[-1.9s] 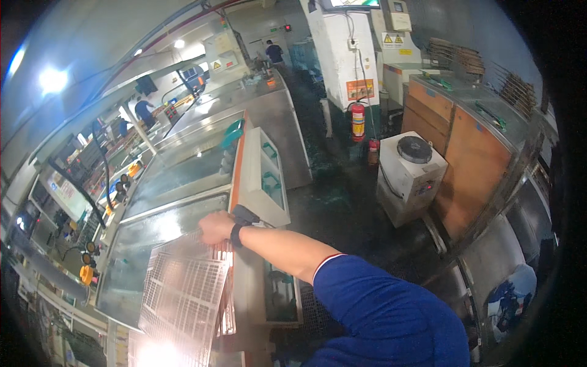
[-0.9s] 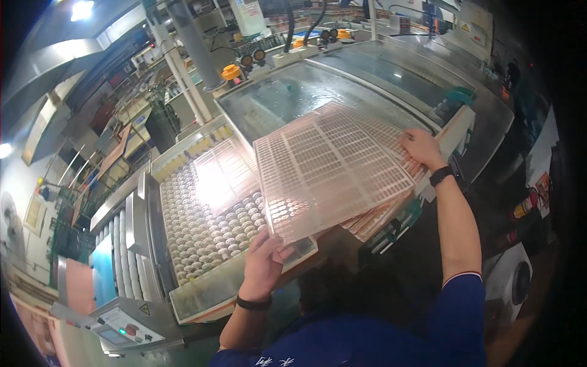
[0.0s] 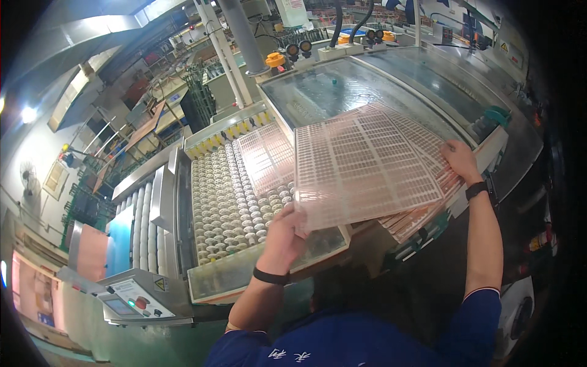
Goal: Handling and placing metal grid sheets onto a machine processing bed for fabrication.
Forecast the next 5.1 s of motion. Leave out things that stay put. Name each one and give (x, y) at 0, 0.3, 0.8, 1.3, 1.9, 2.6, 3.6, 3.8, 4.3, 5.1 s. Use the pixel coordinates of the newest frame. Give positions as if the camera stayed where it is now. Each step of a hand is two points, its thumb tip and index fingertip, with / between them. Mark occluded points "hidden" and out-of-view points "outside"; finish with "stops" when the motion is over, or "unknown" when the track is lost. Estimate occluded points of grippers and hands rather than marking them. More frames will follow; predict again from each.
copper grid sheet: (362, 170) (268, 178) (227, 209) (234, 207) (240, 201) (276, 189) stops
copper grid sheet: (417, 139) (417, 139) (417, 139) (417, 139) (417, 139) (417, 139) (357, 162) (348, 167) (347, 163) (349, 154)
left hand: (303, 212)/(309, 202) (213, 222)/(217, 213) (189, 244)/(192, 240) (226, 251)/(219, 236) (236, 244)/(224, 223) (276, 220)/(266, 199) (321, 212)/(326, 205) (308, 213)/(316, 205) (279, 223)/(268, 201) (289, 210)/(295, 202)
right hand: (444, 147)/(447, 144) (443, 149)/(446, 146) (444, 148)/(449, 145) (445, 147)/(450, 146) (443, 146)/(446, 149) (440, 147)/(445, 146) (433, 146)/(441, 147) (433, 150)/(441, 149) (430, 148)/(436, 159) (432, 147)/(436, 148)

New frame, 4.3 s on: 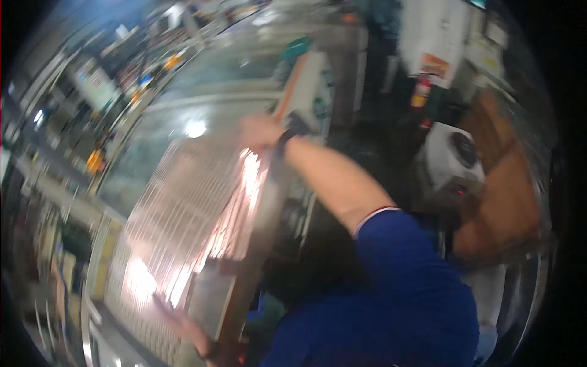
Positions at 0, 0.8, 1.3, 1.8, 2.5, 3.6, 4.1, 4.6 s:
copper grid sheet: (183, 216) (180, 207) (187, 206) (186, 206) (182, 207) (188, 201) (186, 213) (163, 240)
left hand: (175, 307)/(154, 298) (171, 294)/(170, 283) (178, 292)/(181, 281) (175, 290)/(177, 278) (173, 284)/(179, 273) (186, 286)/(186, 286) (176, 287)/(176, 277) (150, 311)/(145, 302)
right hand: (234, 143)/(251, 143) (235, 141)/(243, 135) (237, 138)/(246, 136) (234, 138)/(246, 134) (231, 142)/(247, 135) (240, 133)/(258, 139) (240, 133)/(252, 131) (244, 129)/(257, 128)

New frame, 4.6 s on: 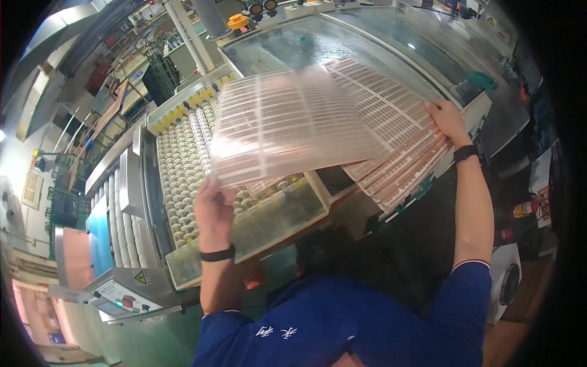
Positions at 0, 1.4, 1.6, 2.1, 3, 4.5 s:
copper grid sheet: (292, 127) (200, 143) (202, 140) (228, 133) stops
copper grid sheet: (381, 106) (381, 106) (381, 106) (381, 106) (320, 128) (328, 122)
left hand: (216, 180)/(217, 169) (207, 177)/(191, 176) (209, 174)/(192, 174) (309, 166)/(297, 132) (260, 192)/(262, 168) (290, 219)/(285, 208)

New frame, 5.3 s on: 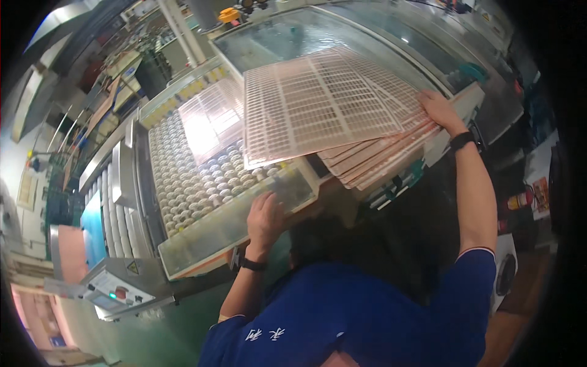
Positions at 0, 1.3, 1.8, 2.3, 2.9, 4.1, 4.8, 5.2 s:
copper grid sheet: (314, 108) (311, 102) (194, 150) (181, 178) (193, 168) (212, 153) stops
copper grid sheet: (390, 92) (390, 92) (390, 92) (390, 92) (390, 92) (322, 110) (317, 119) (316, 118)
left hand: (280, 206)/(275, 196) (245, 147)/(250, 139) (154, 204)/(156, 194) (148, 221)/(152, 219) (207, 207)/(193, 195) (270, 162)/(277, 148) (241, 174)/(234, 159) (242, 165)/(246, 151)

